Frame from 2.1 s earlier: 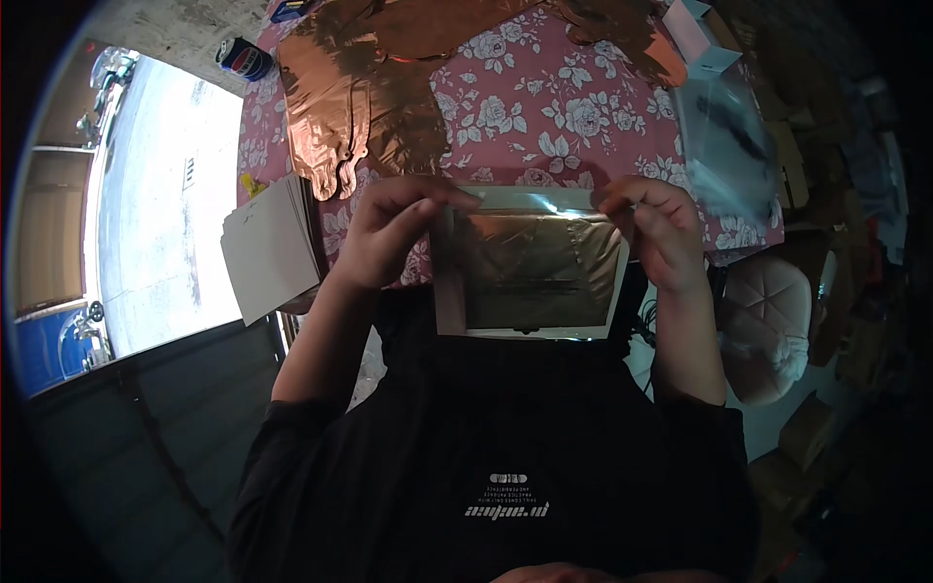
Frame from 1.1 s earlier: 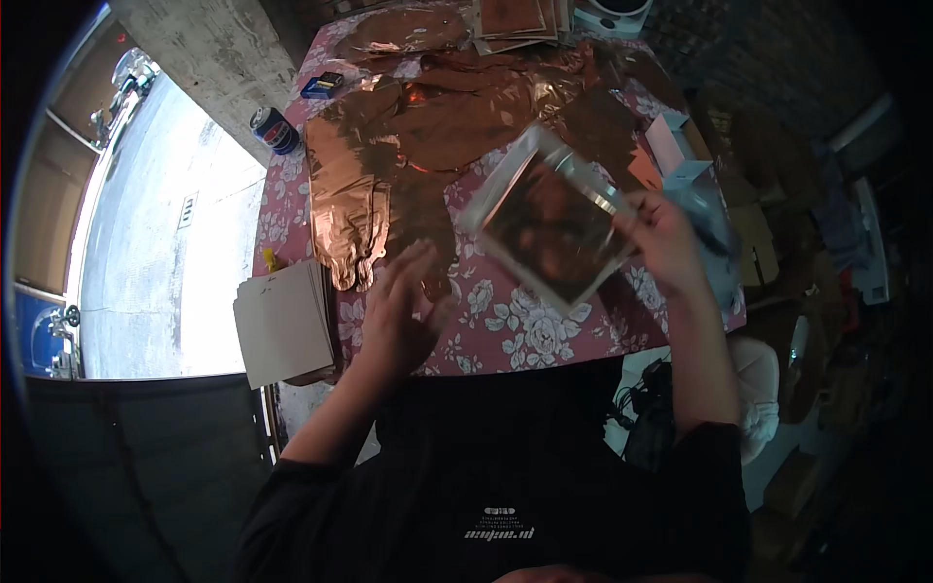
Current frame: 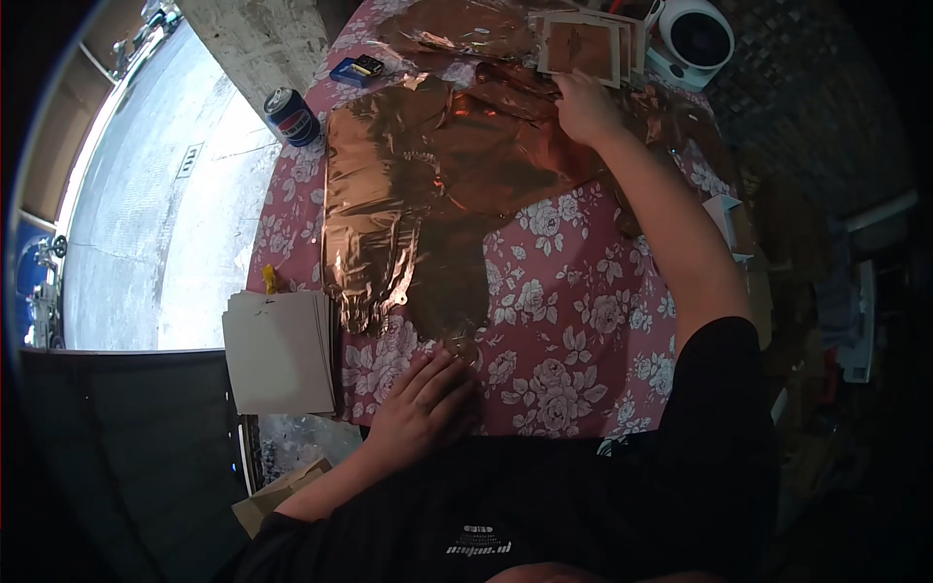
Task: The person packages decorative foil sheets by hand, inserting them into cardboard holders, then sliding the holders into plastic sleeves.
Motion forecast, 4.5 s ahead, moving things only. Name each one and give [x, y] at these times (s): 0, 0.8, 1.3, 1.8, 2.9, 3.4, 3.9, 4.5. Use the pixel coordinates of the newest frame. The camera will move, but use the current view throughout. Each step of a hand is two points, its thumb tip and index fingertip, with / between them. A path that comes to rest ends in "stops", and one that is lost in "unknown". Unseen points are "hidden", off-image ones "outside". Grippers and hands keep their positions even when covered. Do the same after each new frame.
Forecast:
copper foil letter A sheet: [503, 153] [501, 152] [510, 153] [503, 148] [515, 156] [539, 155] [547, 153] [504, 83]
left hand: [470, 417]/[470, 385] [469, 416]/[470, 386] [467, 422]/[469, 400] [470, 411]/[482, 391] [496, 234]/[492, 224] [536, 199]/[522, 183] [545, 174]/[527, 173] outside
right hand: [561, 89]/[558, 70] [516, 132]/[523, 112] [532, 198]/[535, 187] [547, 180]/[557, 176] [544, 225]/[542, 215] [554, 242]/[570, 208] [542, 253]/[562, 203] [527, 255]/[549, 207]

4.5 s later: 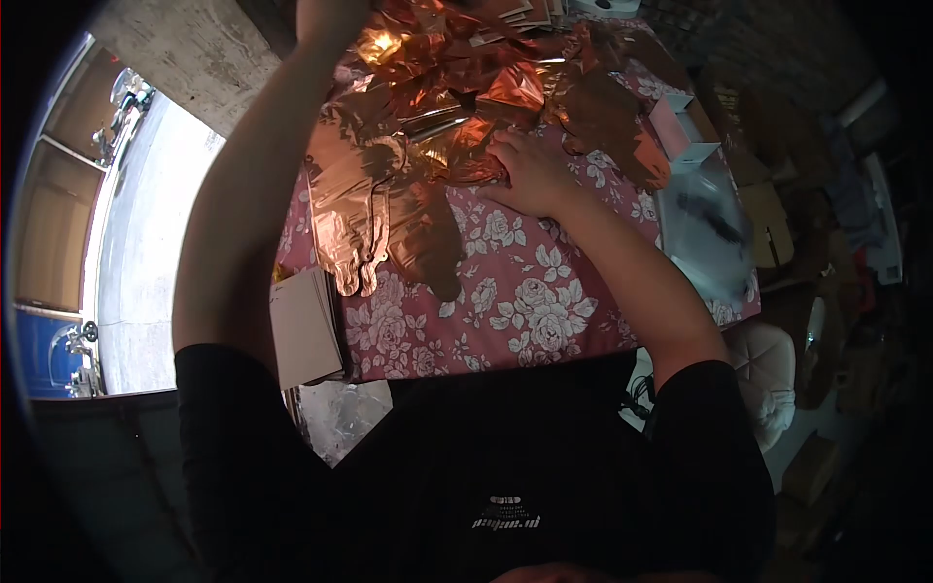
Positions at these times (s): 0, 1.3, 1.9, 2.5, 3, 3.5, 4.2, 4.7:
copper foil letter A sheet: [430, 61] [379, 204] [504, 227] [527, 243] [547, 231] stops
left hand: outside [224, 59]/[248, 20] [491, 144]/[475, 127] [493, 207]/[499, 178] [589, 141]/[606, 115] [584, 75]/[587, 62] [605, 152]/[602, 131] [608, 119]/[593, 121]
right hand: [485, 194]/[494, 148] [470, 234]/[463, 206] [575, 270]/[596, 250] [596, 263]/[614, 239] [621, 256]/[635, 241] [638, 170]/[634, 163] [635, 159]/[646, 152] [634, 150]/[634, 135]

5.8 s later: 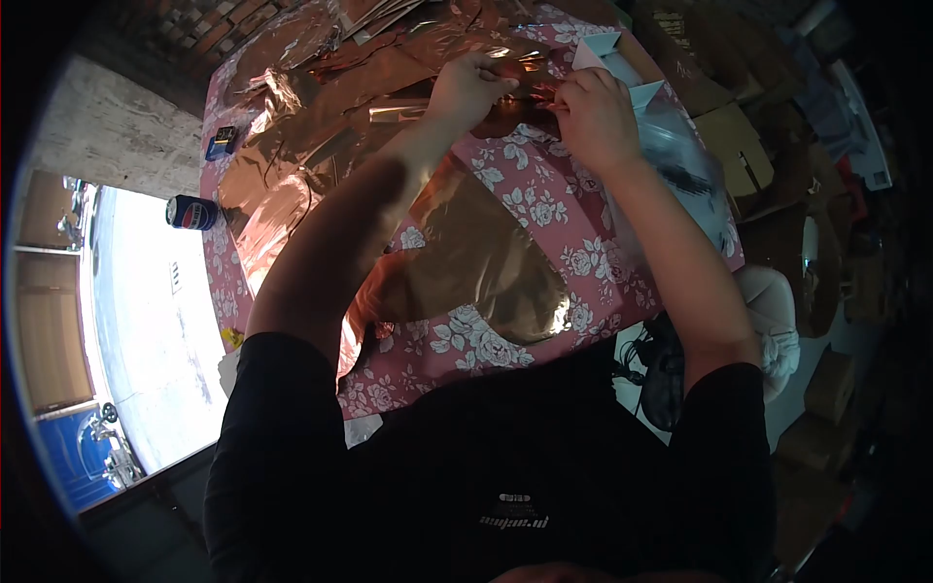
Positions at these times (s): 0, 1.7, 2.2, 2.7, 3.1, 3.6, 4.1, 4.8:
copper foil cutout sheet with tab: [522, 76] [509, 52] [445, 32] [305, 14] [465, 316] [440, 329] [440, 302] [446, 303]
left hand: [514, 86]/[497, 75] outside unknown
right hand: [557, 105]/[562, 98] [519, 143]/[525, 115] unknown

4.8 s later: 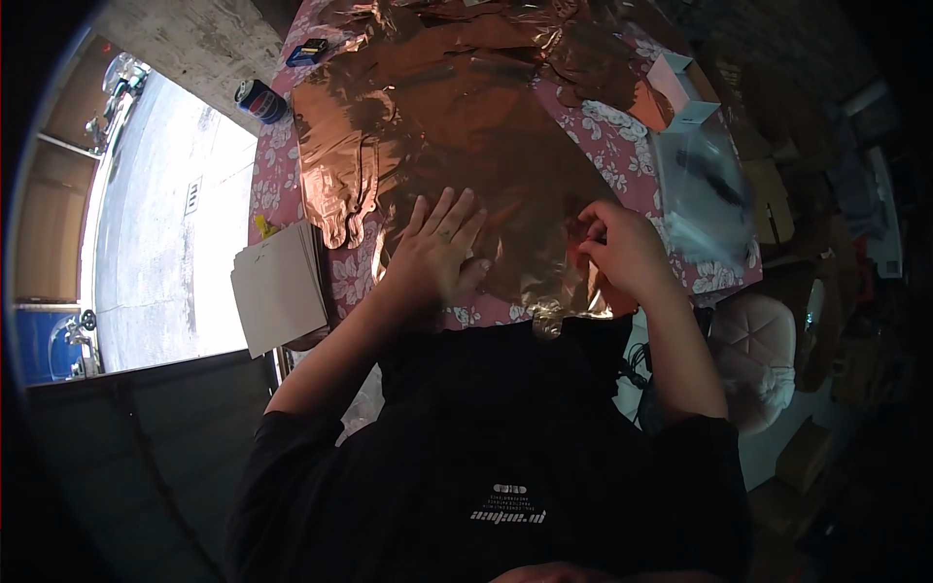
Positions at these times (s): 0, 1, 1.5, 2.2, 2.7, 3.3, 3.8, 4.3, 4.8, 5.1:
copper foil cutout sheet with tab: [522, 219] [521, 223] [496, 210] stops
curved copper foil cutout sheet: [338, 160] [338, 160] [343, 157] [330, 167] [298, 85] [157, 113] [230, 218] [290, 282] [436, 246] [500, 248]
left hand: [482, 262]/[479, 208] [475, 260]/[473, 214] [346, 197]/[346, 160] [306, 146]/[307, 144] [252, 43]/[256, 53] [118, 64]/[152, 20] [174, 169]/[185, 143] [244, 148]/[289, 135] [401, 133]/[402, 133] [440, 123]/[442, 133]
right hand: [587, 249]/[587, 222] [584, 251]/[587, 220] [509, 503]/[510, 481] [408, 248]/[407, 219] [351, 202]/[351, 169] [306, 128]/[337, 29] [288, 272]/[276, 219] [375, 387]/[356, 330] [492, 347]/[471, 295] [546, 327]/[543, 276]

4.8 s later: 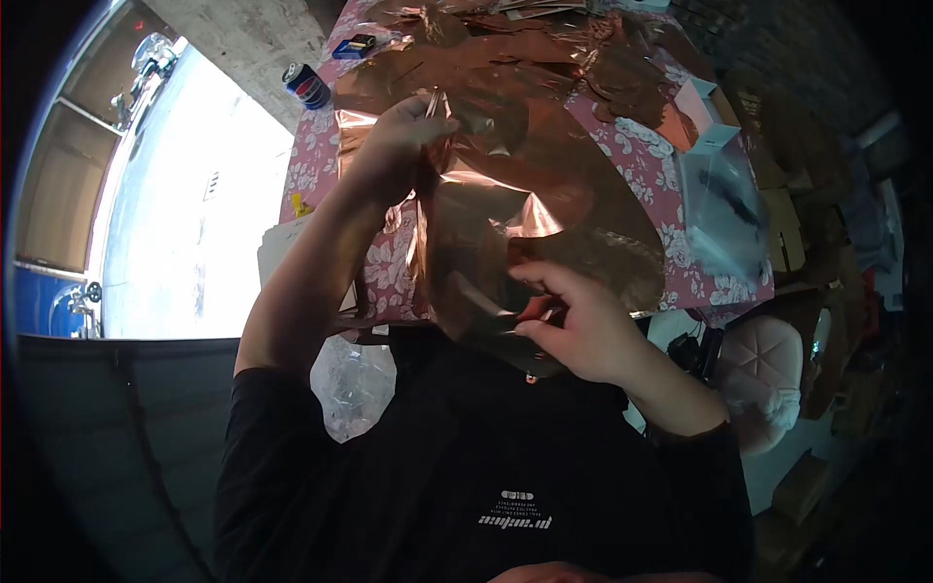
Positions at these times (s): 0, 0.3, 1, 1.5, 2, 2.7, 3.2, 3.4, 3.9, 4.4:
copper foil letter A sheet: [455, 246] [455, 246] [455, 246] [455, 246] [455, 246] [455, 246] [455, 246] [464, 257] [473, 248] [473, 254]
curved copper foil cutout sheet: [488, 226] [541, 239] [564, 223] [564, 227] [564, 223] [575, 223] [582, 230] [577, 232] [572, 232] [552, 235]
left hand: [456, 123]/[457, 124] [489, 122]/[489, 132] [515, 107]/[502, 114] [512, 106]/[499, 109] [511, 116]/[494, 105] [545, 144]/[536, 103] [565, 200]/[552, 133] [566, 202]/[553, 133] unknown
right hand: [528, 332]/[512, 281] [576, 321]/[576, 272] [620, 296]/[627, 260] [622, 289]/[634, 257] [626, 287]/[639, 255] [640, 279]/[663, 249] [640, 248]/[666, 229] [637, 242]/[664, 227] [636, 230]/[638, 226] [577, 251]/[590, 239]

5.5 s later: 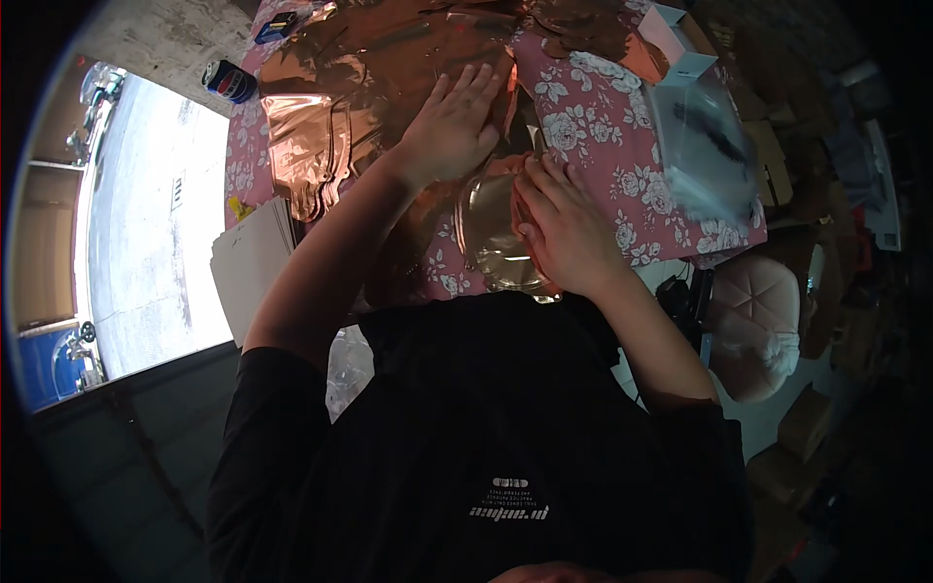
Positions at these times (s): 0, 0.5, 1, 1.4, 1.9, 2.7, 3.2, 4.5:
copper foil letter A sheet: [430, 219] [435, 219] [450, 188] [445, 175] [423, 179] [482, 203] [488, 179] [497, 177]
curved copper foil cutout sheet: [499, 197] [501, 204] [499, 192] [496, 191] [491, 194] [503, 234] [507, 250] [515, 251]
left hand: [490, 126]/[491, 72] [519, 154]/[545, 113] [513, 117]/[531, 77] [451, 92]/[441, 56] [364, 210]/[343, 208] [498, 159]/[478, 135] [474, 192]/[450, 135] [511, 215]/[482, 144]
right hand: [526, 225]/[522, 178] [525, 222]/[525, 176] [525, 222]/[525, 178] [525, 223]/[523, 178] [526, 224]/[520, 178] [526, 224]/[520, 175] [527, 243]/[525, 178] [547, 234]/[535, 207]

